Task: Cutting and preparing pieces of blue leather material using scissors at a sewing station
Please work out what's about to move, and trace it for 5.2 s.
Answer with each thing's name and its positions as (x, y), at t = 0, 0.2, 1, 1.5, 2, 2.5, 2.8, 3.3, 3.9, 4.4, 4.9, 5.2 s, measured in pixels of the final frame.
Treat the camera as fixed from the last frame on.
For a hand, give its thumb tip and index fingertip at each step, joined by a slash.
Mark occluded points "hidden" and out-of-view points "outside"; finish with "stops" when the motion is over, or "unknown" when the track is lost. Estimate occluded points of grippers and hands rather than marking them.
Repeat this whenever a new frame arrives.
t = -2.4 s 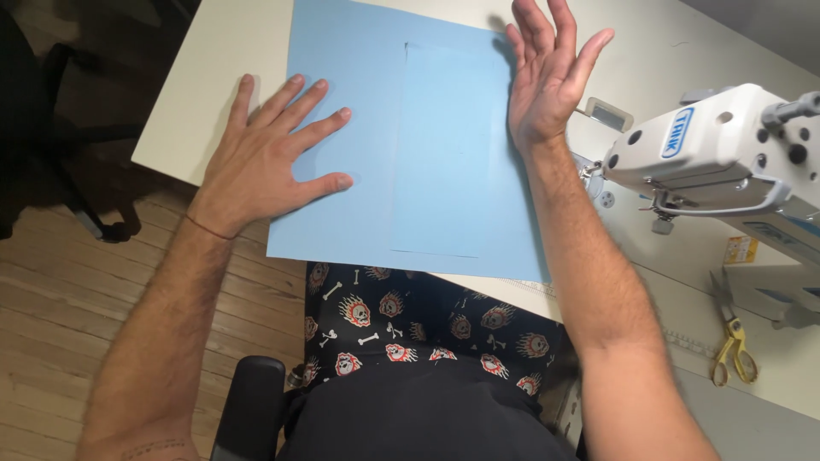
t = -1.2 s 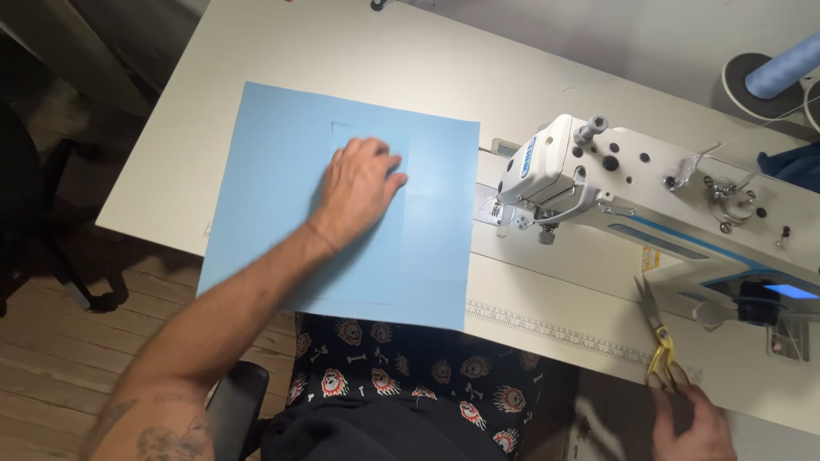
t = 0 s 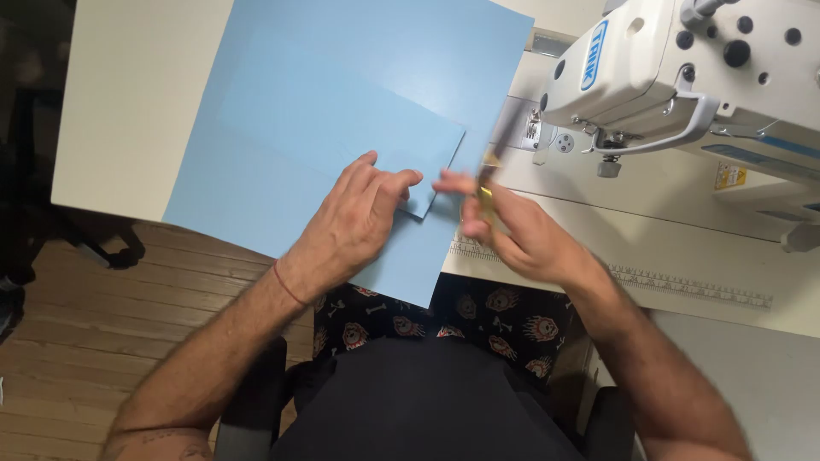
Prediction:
gold-handled scissors: (489, 173) (460, 144) (491, 260) (481, 255) (473, 251) (539, 272) (471, 293) (466, 286) (454, 270) (444, 278) (444, 286) (446, 290)
small rectangular blue leather piece: (343, 122) (338, 123) (344, 129) (347, 131) (352, 131) (353, 128) (353, 128) (349, 127) (348, 127) (350, 129) (352, 135) (355, 135)
left hand: (396, 197)/(415, 172) (387, 200)/(406, 181) (392, 211)/(401, 188) (398, 214)/(408, 189) (396, 219)/(410, 202) unknown
right hand: (467, 221)/(451, 195) (446, 205)/(438, 190) (490, 311)/(529, 300) (482, 303)/(520, 292) (479, 298)/(506, 293) (527, 328)/(548, 327) (514, 321)/(506, 355) (514, 308)/(497, 344) (509, 298)/(480, 333) (488, 313)/(473, 344) (484, 322)/(462, 358) (481, 324)/(466, 357)

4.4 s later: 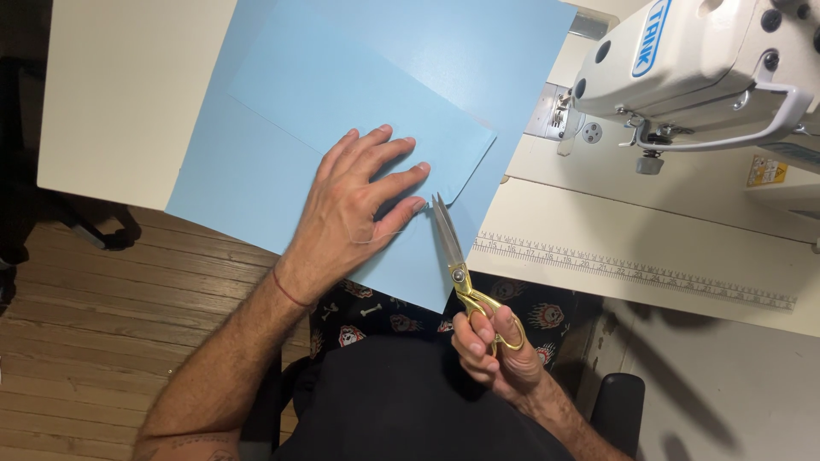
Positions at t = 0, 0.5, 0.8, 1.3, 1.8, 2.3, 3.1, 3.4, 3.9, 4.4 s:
gold-handled scissors: (460, 274) (459, 282) (461, 286) (498, 253) (482, 285) (474, 278) (543, 304) (623, 319) (614, 257) (537, 221)
small rectangular blue leather piece: (363, 110) (365, 117) (368, 117) (367, 115) (369, 115) (372, 118) (370, 127) stops
left hand: (423, 201)/(425, 172) (429, 215)/(427, 177) (431, 217)/(430, 175) (430, 219)/(434, 158) (417, 202)/(434, 182) (415, 202)/(436, 186) (397, 198)/(409, 177) unknown
right hand: (503, 311)/(487, 342) (499, 320)/(475, 356) (496, 321)/(478, 354) (525, 299)/(494, 327) (461, 335)/(508, 333) (456, 324)/(496, 332) (516, 370)/(548, 364) (585, 391)/(568, 313) (572, 306)/(595, 305) (510, 272)/(518, 259)

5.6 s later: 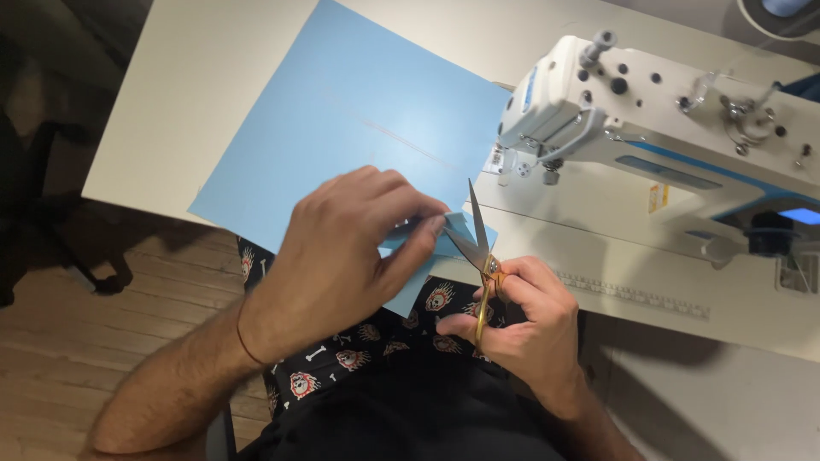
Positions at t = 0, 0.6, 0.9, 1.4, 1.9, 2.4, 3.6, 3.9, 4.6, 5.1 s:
gold-handled scissors: (489, 266) (503, 270) (507, 273) (579, 259) (642, 266) (646, 254) stops
small rectangular blue leather piece: (429, 230) (463, 226) (465, 227) (429, 232) (362, 160) (435, 243) (354, 297) (401, 197) (391, 214) (399, 269)
left hand: (437, 221)/(438, 223) (461, 252)/(469, 247) (463, 249)/(473, 248) (421, 224)/(432, 228) (316, 180)/(299, 178) (378, 235)/(384, 243) (375, 259)/(385, 231) (437, 190)/(449, 166) (445, 285)/(451, 227) (443, 317)/(451, 292)
right hand: (438, 326)/(482, 302) (443, 314)/(503, 298) (451, 309)/(513, 308) (549, 297)/(573, 281) (646, 303)/(656, 316) (497, 265)/(480, 202) (460, 270)/(480, 238) (490, 220)/(494, 212) (470, 236)/(485, 224) (480, 279)/(497, 250)

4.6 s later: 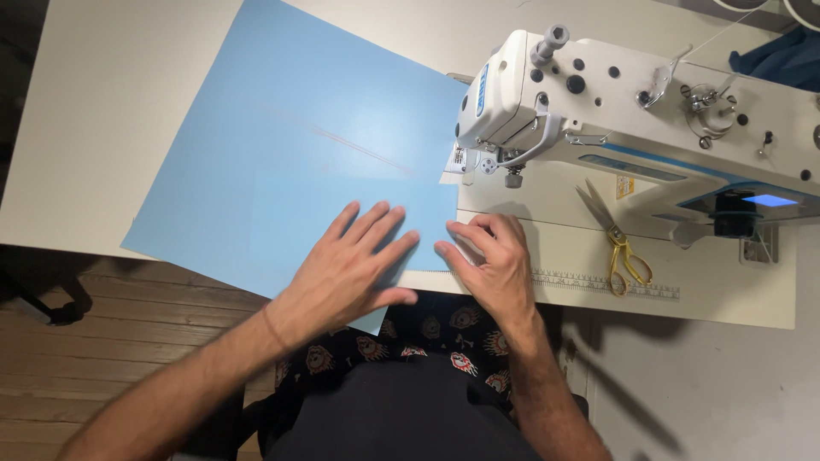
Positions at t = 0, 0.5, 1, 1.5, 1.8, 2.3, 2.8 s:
large square blue leather sheet: (305, 160) (305, 160) (252, 155) (260, 169) (300, 165) (284, 173) (284, 173)
small rectangular blue leather piece: (355, 224) (366, 284) (414, 292) (406, 261) (350, 175) (336, 226) (355, 85)
left hand: (417, 296)/(419, 234) (415, 336)/(421, 308) (252, 252)/(190, 209) (255, 242)/(227, 192) (233, 229)/(211, 187) (252, 258)/(249, 226) (257, 258)/(258, 233)
right hand: (439, 241)/(453, 227) (453, 286)/(469, 251) (442, 282)/(432, 270) (430, 173)/(427, 155) (361, 99)/(370, 54) (372, 297)/(354, 288) (420, 144)/(448, 129)

